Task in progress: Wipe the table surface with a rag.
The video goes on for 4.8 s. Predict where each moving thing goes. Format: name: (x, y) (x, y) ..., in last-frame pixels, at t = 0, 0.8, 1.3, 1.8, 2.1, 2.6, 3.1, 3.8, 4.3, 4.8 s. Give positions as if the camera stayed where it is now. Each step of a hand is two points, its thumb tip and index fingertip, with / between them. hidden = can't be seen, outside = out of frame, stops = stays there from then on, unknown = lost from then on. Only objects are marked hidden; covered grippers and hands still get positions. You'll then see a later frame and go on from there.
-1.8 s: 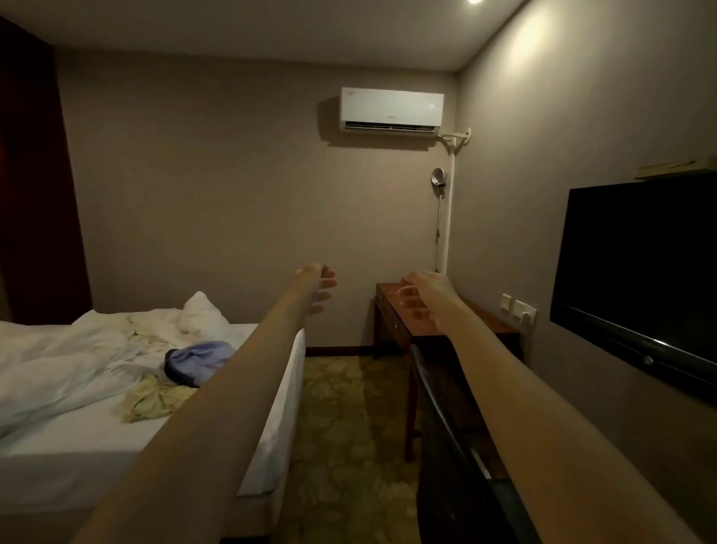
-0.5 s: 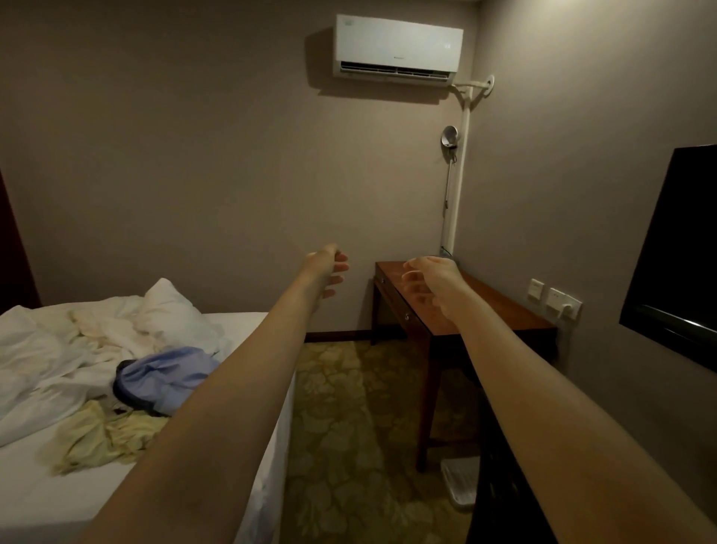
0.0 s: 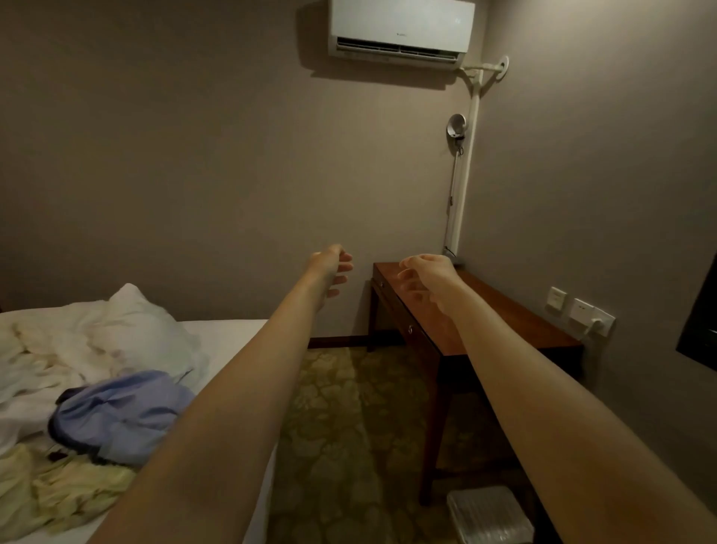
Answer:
left hand: (343, 252)/(353, 262) (339, 230)/(343, 234) (337, 229)/(340, 232) (357, 220)/(360, 221) (364, 219)/(367, 221) (366, 215)/(368, 217) (367, 215)/(368, 216) (397, 220)/(397, 220) (415, 226)/(415, 226) (429, 239)/(429, 240)
right hand: (407, 263)/(399, 268) (375, 237)/(370, 241) (365, 241)/(360, 238) (381, 230)/(377, 228) (386, 230)/(382, 228) (385, 225)/(382, 225) (385, 224)/(382, 222) (415, 232)/(411, 227) (430, 239)/(427, 235) (440, 250)/(440, 251)

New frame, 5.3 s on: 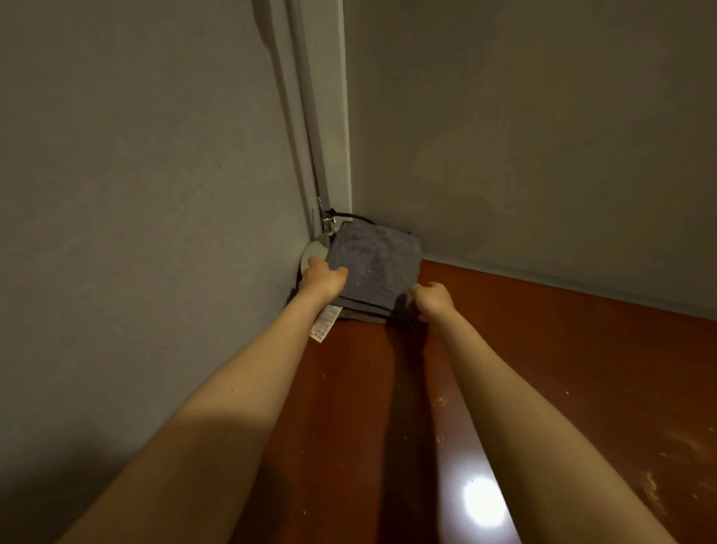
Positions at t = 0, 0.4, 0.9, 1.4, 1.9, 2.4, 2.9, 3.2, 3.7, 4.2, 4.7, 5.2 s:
gray folded rag with white tag: (375, 270) (380, 271) (454, 305) (445, 312) (409, 349) (350, 374) (347, 367) (403, 359) (444, 321) (446, 290) (436, 339) (398, 389)
left hand: (345, 270)/(327, 272) (348, 287)/(341, 286) (429, 302)/(410, 281) (441, 303)/(440, 277) (406, 344)/(403, 313) (344, 367)/(338, 329) (347, 352)/(336, 320) (405, 346)/(394, 312) (442, 308)/(441, 279) (445, 275)/(445, 250) (434, 328)/(430, 295) (396, 379)/(395, 341)
right hand: (411, 285)/(422, 286) (410, 276)/(418, 284) (490, 306)/(518, 292) (449, 306)/(460, 281) (413, 347)/(424, 316) (347, 367)/(352, 331) (351, 359)/(344, 321) (411, 353)/(402, 317) (448, 307)/(451, 280) (451, 275)/(455, 253) (444, 333)/(439, 301) (397, 382)/(401, 348)

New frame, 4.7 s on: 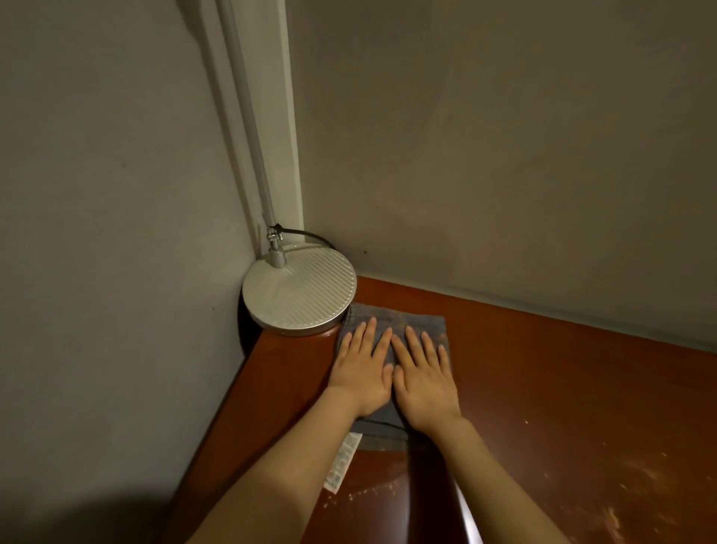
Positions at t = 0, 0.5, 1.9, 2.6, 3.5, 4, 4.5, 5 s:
gray folded rag with white tag: (392, 370) (349, 437) outside outside outside outside (442, 529) outside
left hand: (389, 359)/(385, 322) (345, 422)/(346, 376) outside outside outside outside (438, 507)/(429, 448) outside/(443, 537)
right hand: (399, 365)/(394, 328) (344, 426)/(352, 383) outside outside outside outside (450, 519)/(446, 460) outside/(464, 543)

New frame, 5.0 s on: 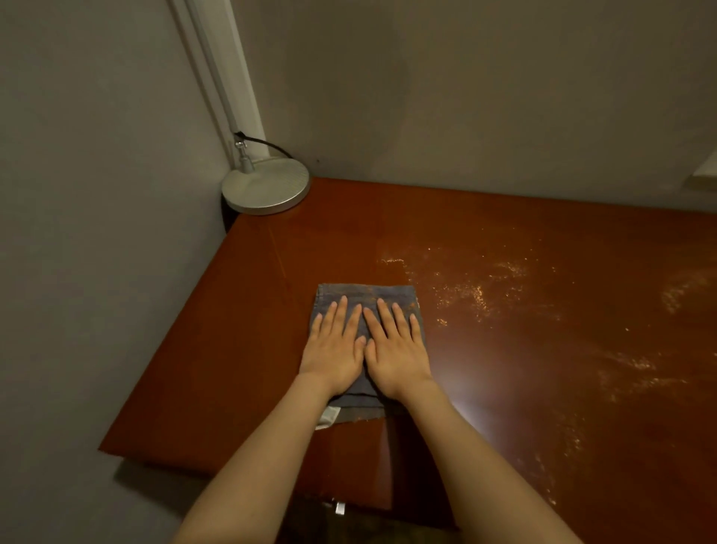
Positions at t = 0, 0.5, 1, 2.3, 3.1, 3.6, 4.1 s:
gray folded rag with white tag: (365, 347) (362, 443) (373, 475) (414, 308) (406, 249) (402, 214) (402, 205)
left hand: (362, 331)/(356, 299) (366, 428)/(358, 378) (372, 461)/(368, 407) (411, 291)/(406, 261) (403, 234)/(398, 211) (400, 199)/(396, 180) (400, 191)/(397, 173)
right hand: (367, 330)/(369, 301) (366, 449)/(371, 382) (377, 490)/(389, 421) (422, 292)/(416, 264) (411, 230)/(406, 214) (404, 198)/(405, 181) (405, 190)/(406, 175)

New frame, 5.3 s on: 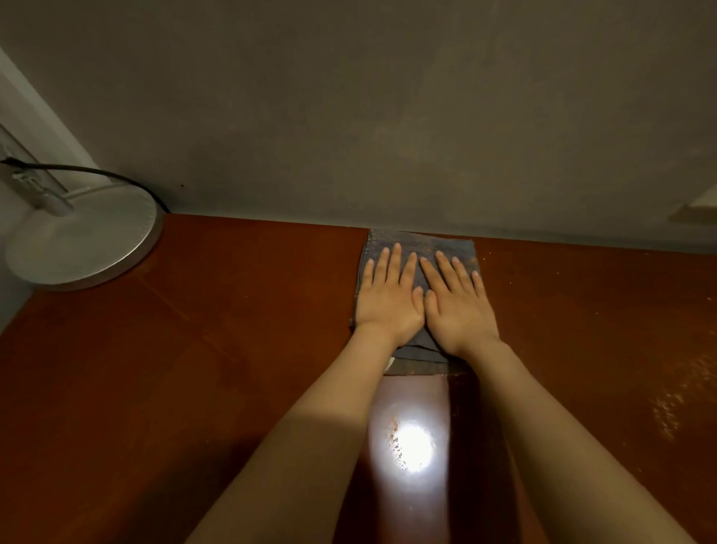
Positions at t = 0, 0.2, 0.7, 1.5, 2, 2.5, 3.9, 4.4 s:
gray folded rag with white tag: (422, 301) (420, 301) (291, 296) (440, 355) (429, 374) (350, 291) (422, 273) (323, 298)
left hand: (417, 280)/(409, 244) (413, 280)/(409, 246) (282, 276)/(281, 244) (432, 336)/(420, 293) (417, 349)/(410, 306) (335, 263)/(328, 228) (379, 271)/(380, 261) (299, 287)/(289, 291)
right hand: (426, 285)/(425, 253) (421, 283)/(424, 251) (289, 276)/(296, 244) (442, 341)/(440, 301) (424, 350)/(424, 307) (338, 253)/(337, 225) (423, 241)/(437, 220) (309, 276)/(300, 248)

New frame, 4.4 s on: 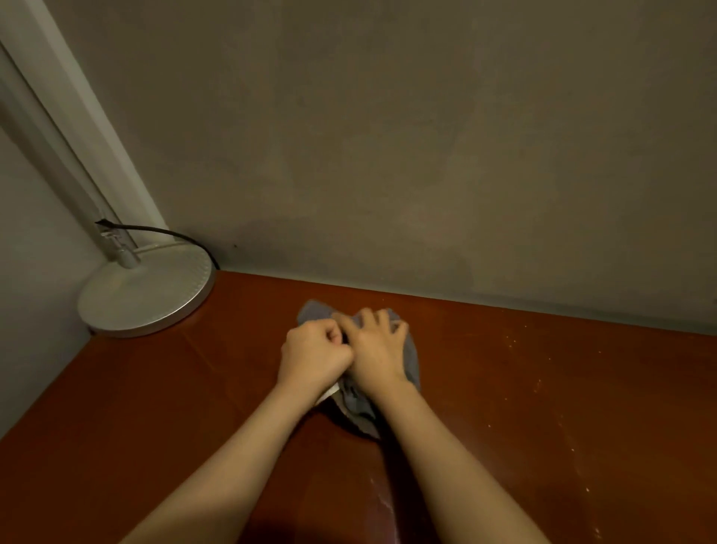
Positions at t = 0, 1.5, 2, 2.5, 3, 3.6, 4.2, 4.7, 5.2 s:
gray folded rag with white tag: (358, 361) (500, 404) (455, 422) (321, 392) (294, 454) outside outside outside outside
left hand: (337, 349)/(329, 352) (504, 381)/(490, 339) (442, 389)/(431, 353) (289, 357)/(287, 342) (264, 420)/(256, 387) (245, 532)/(238, 471) outside outside/(269, 508) (217, 534)/(211, 475)
right hand: (346, 338)/(338, 310) (502, 375)/(507, 336) (440, 389)/(444, 354) (293, 373)/(296, 328) (266, 433)/(262, 382) outside/(249, 473) outside outside/(289, 509) (228, 539)/(235, 469)

